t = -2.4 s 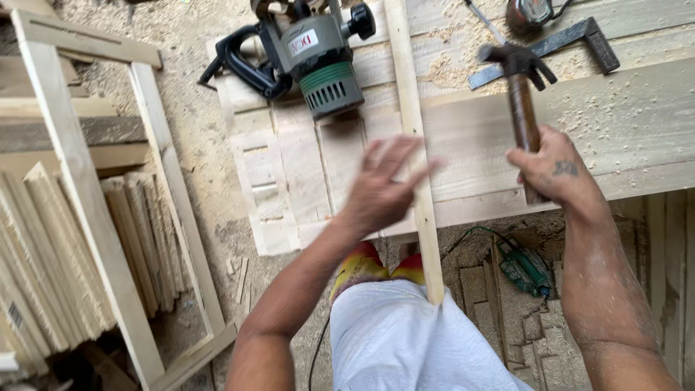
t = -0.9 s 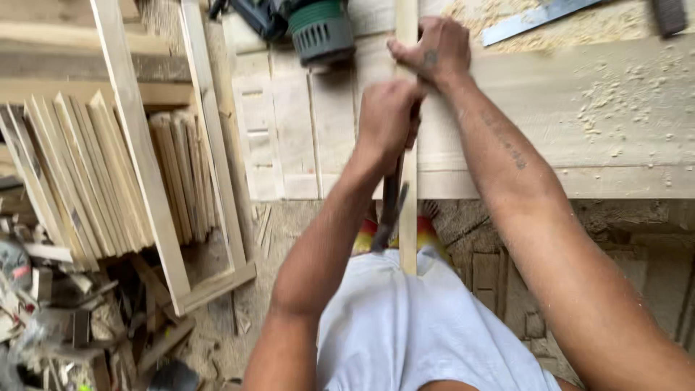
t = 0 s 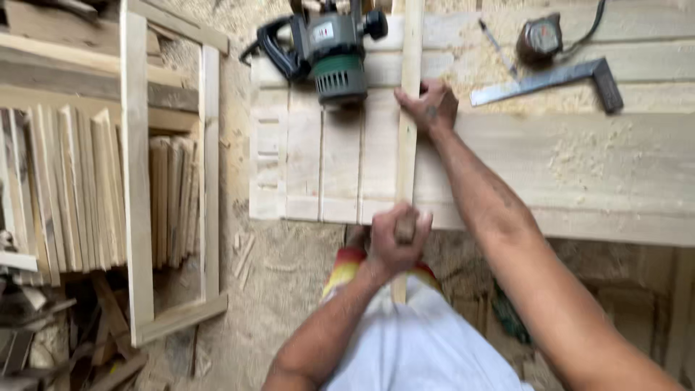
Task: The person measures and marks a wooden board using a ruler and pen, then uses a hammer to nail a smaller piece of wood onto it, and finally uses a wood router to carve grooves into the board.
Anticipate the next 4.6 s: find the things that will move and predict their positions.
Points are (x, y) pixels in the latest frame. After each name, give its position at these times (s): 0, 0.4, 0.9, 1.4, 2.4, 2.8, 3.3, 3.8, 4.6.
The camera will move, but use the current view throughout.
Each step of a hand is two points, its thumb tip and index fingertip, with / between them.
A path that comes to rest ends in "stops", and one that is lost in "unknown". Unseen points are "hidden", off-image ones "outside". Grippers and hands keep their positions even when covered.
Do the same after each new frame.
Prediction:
claw hammer with wooden handle: (405, 228) (355, 180) (427, 178) (530, 146) (509, 172) (561, 166) (527, 156) (417, 151) hidden
long thin wooden strip: (409, 114) (554, 140) (575, 157) (563, 118) (556, 161) (604, 139) (588, 130) (546, 177) (319, 255)
left hand: (431, 217)/(419, 225) (320, 167)/(321, 173) (465, 178)/(441, 197) (566, 147)/(537, 160) (552, 176)/(525, 188) (610, 165)/(578, 175) (537, 172)/(527, 177) (360, 148)/(363, 142) (383, 330)/(368, 330)
right hand: (396, 93)/(412, 93) (657, 71)/(621, 68) (571, 131)/(606, 152) (516, 132)/(557, 140) (555, 137)/(552, 136) (545, 115)/(547, 111) (555, 129)/(548, 124) (583, 144)/(580, 150) (353, 192)/(346, 197)

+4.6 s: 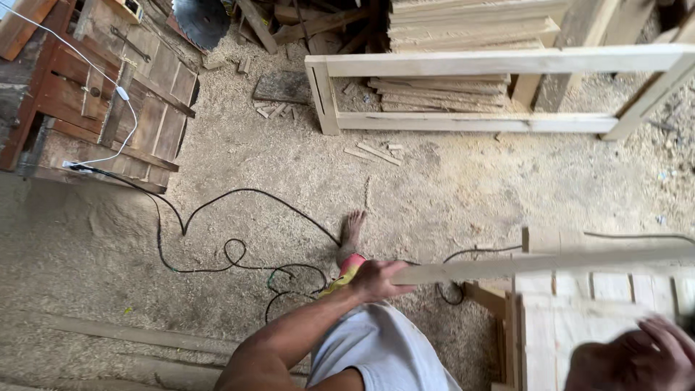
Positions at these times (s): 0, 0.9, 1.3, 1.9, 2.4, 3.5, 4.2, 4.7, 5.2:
long thin wooden strip: (543, 263) outside outside outside outside hidden hidden hidden hidden
clear ballpoint pen: outside outside outside outside outside outside outside outside (537, 245)
left hand: (415, 289)/(410, 267) outside (395, 62)/(399, 70) outside (414, 188)/(418, 188) outside outside outside (515, 263)/(522, 253)
right hand: (613, 319)/(613, 314) (460, 188)/(454, 190) (397, 71)/(398, 70) (421, 159)/(428, 164) (313, 263)/(308, 260) outside outside outside outside

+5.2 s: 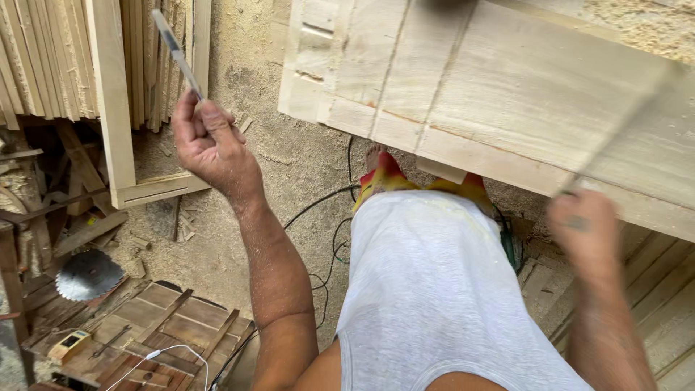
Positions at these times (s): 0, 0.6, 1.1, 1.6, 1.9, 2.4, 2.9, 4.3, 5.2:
metal try square: (619, 130) (333, 188) (510, 72) outside (527, 19) (538, 31) (554, 19) (635, 61) (572, 3)
clear ballpoint pen: (185, 67) (114, 178) (314, 138) (324, 109) (319, 112) (399, 106) (396, 90) outside outside
left hand: (204, 102)/(195, 90) (124, 174)/(139, 172) (318, 108)/(309, 102) (339, 94)/(314, 84) (337, 94)/(304, 85) (424, 100)/(413, 70) (415, 54)/(411, 38) outside outside
right hand: (563, 206)/(553, 212) (351, 197)/(348, 189) (570, 98)/(587, 77) (582, 10)/(595, 10) (576, 22)/(589, 17) (586, 31)/(599, 30) (609, 38)/(611, 47) (551, 81)/(548, 97) outside

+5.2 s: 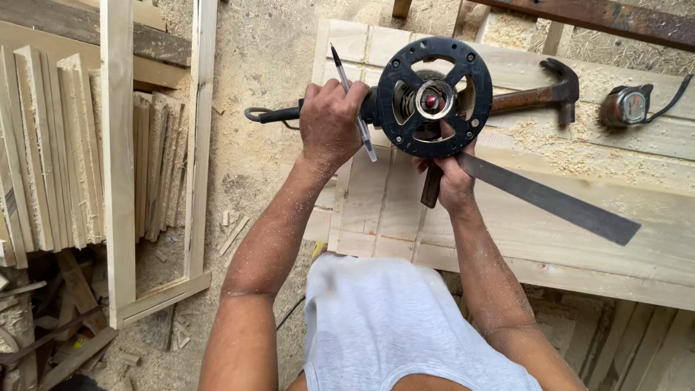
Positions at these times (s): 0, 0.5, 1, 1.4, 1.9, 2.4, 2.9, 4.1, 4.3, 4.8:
green and grey wood router: (431, 100) (425, 109) (426, 110) (421, 113) (426, 108) (430, 106) (431, 109) (430, 109) (429, 117) (425, 123)
metal try square: (527, 191) (545, 187) (538, 184) (561, 213) (521, 152) (521, 135) (521, 135) (595, 185) (511, 243) (521, 223)
left hand: (362, 102)/(360, 100) (365, 99)/(353, 103) (366, 93)/(351, 98) (360, 98)/(349, 100) (364, 97)/(352, 100) (360, 96)/(355, 98) (358, 97)/(356, 100) (344, 113)/(367, 82) (348, 125)/(366, 97) (349, 123)/(361, 105)
right hand: (438, 151)/(440, 121) (439, 154)/(434, 136) (429, 167)/(421, 160) (478, 176)/(485, 137) (541, 168)/(550, 163) (555, 146)/(583, 144) (555, 148)/(580, 144) (499, 181)/(518, 183) (448, 176)/(452, 153) (429, 164)/(437, 134)

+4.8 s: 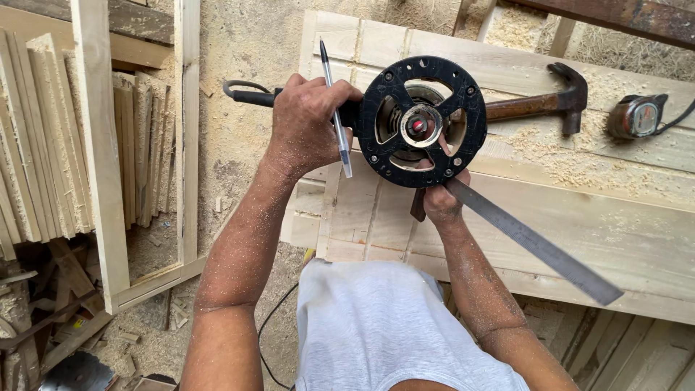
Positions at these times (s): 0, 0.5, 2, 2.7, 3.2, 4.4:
metal try square: (516, 230) (514, 235) (518, 151) (515, 145) (520, 137) (535, 134)
clear ballpoint pen: (336, 108) (338, 110) (336, 109) (334, 110) (335, 110) (345, 126)
left hand: (340, 120)/(352, 102) (344, 119)/(354, 106) (340, 123)/(352, 102) (341, 125)/(350, 104) (342, 122)/(355, 102) (355, 131)/(366, 110)
right hand: (423, 163)/(434, 132) (435, 157)/(436, 144) (538, 160)/(561, 163) (541, 163)/(573, 161) (541, 146)/(576, 149) (550, 143)/(594, 142)

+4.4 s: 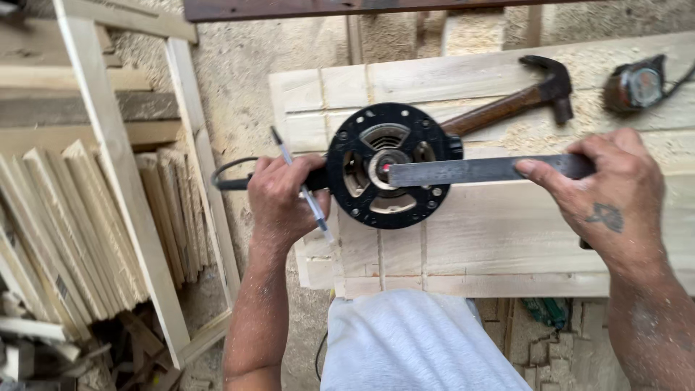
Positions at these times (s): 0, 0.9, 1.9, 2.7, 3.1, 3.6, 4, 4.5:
green and grey wood router: (388, 166) (386, 166) (387, 165) (392, 168) (387, 176) stops
metal try square: (505, 168) (496, 175) (496, 179) (503, 188) (503, 196) (517, 202) (504, 205) (501, 200)
right hand: (521, 178)/(569, 173) (513, 181)/(561, 176) (512, 186)/(559, 185) (523, 195)/(566, 196) (525, 206)/(567, 213) (536, 217)/(563, 227) (526, 217)/(557, 219) (520, 213)/(558, 216)

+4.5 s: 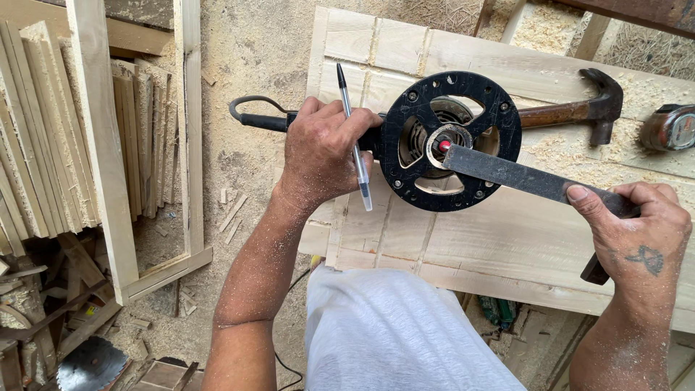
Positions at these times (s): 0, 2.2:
green and grey wood router: (448, 142) (407, 99)
metal try square: (548, 185) (495, 227)
clear ballpoint pen: (353, 136) (380, 99)
left hand: (357, 149)/(373, 124) (374, 81)/(370, 89)
right hand: (571, 200)/(609, 209) (517, 238)/(539, 246)

